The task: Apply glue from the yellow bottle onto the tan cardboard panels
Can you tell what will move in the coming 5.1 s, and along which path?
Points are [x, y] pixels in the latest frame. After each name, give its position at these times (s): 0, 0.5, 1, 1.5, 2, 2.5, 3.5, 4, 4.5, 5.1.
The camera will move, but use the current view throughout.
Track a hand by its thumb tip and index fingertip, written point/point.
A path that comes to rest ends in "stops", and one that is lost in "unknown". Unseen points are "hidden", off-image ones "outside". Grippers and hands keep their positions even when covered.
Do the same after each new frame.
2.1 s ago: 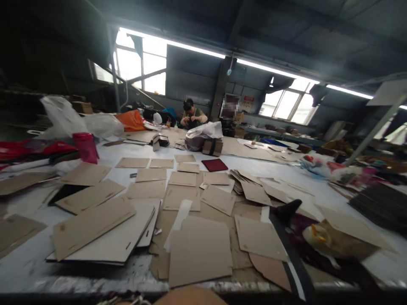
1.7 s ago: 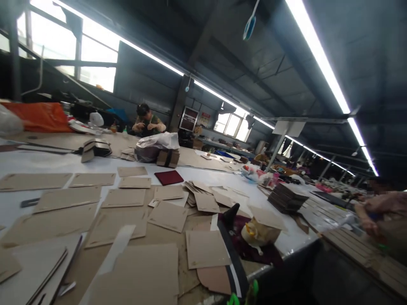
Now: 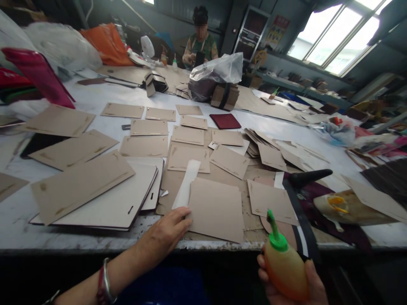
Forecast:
yellow glue bottle with green nozzle: [284, 267] [234, 212] [224, 202] [224, 202] [225, 200] [224, 204] [278, 223] [278, 219] [308, 255] [288, 241]
right hand: [302, 260]/[276, 250] [230, 213]/[243, 199] [222, 204]/[229, 188] [221, 204]/[226, 190] [222, 202]/[225, 190] [220, 206]/[223, 193] [273, 224]/[283, 213] [273, 218]/[282, 209] [317, 250]/[311, 240] [296, 236]/[294, 231]

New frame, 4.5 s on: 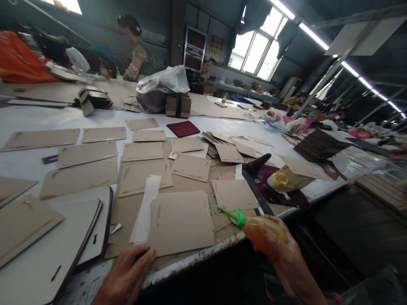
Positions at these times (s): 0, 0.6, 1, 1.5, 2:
yellow glue bottle with green nozzle: [261, 233] [246, 228] [233, 253] [200, 262] [207, 261]
left hand: [146, 266]/[154, 253] [150, 261]/[157, 251] [153, 254]/[159, 248] [145, 261]/[156, 251] [146, 261]/[156, 249]
right hand: [264, 226]/[263, 218] [249, 221]/[251, 215] [230, 252]/[239, 235] [195, 264]/[208, 241] [201, 264]/[212, 242]

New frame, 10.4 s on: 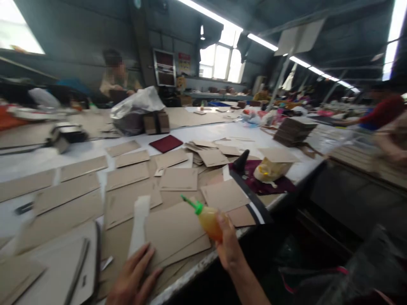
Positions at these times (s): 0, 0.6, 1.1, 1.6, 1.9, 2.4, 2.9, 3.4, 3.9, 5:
yellow glue bottle with green nozzle: [211, 222] [214, 221] [181, 219] [171, 216] [166, 213] [165, 213] [174, 216] [225, 208] [219, 200] [234, 215]
tan cardboard panel: [174, 230] [169, 228] [163, 231] [161, 231] [162, 233] [164, 233] [165, 232] [168, 229] stops
left hand: [152, 275]/[153, 254] [151, 265]/[151, 254] [142, 274]/[151, 260] [139, 278]/[150, 263] [140, 278]/[151, 263] stops
right hand: [218, 213]/[218, 212] [213, 211]/[220, 208] [175, 221]/[186, 203] [168, 220]/[170, 203] [166, 217]/[167, 201] [163, 216]/[166, 201] [170, 218]/[178, 203] [219, 205]/[229, 197] [215, 200]/[222, 189] [229, 210]/[236, 203]

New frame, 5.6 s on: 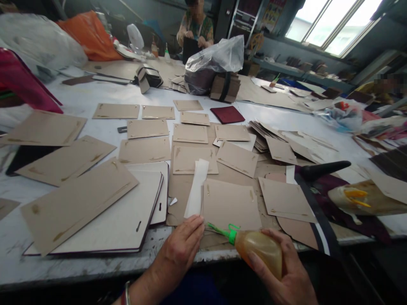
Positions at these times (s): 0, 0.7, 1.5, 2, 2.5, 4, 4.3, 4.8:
yellow glue bottle with green nozzle: [258, 250] [283, 260] [313, 271] [291, 248] [273, 229] [274, 230] [271, 229] [278, 230]
tan cardboard panel: [230, 206] [231, 207] [230, 207] [233, 210] [229, 204] [232, 210] [232, 209] [233, 214]
left hand: [197, 235]/[207, 226] [196, 236]/[208, 227] [196, 240]/[207, 228] [199, 239]/[206, 227] [198, 229]/[203, 216] [205, 206]/[202, 208] [205, 208]/[200, 208] [211, 212]/[196, 210]
right hand: [256, 250]/[263, 234] [278, 259]/[290, 243] [308, 268]/[324, 256] unknown

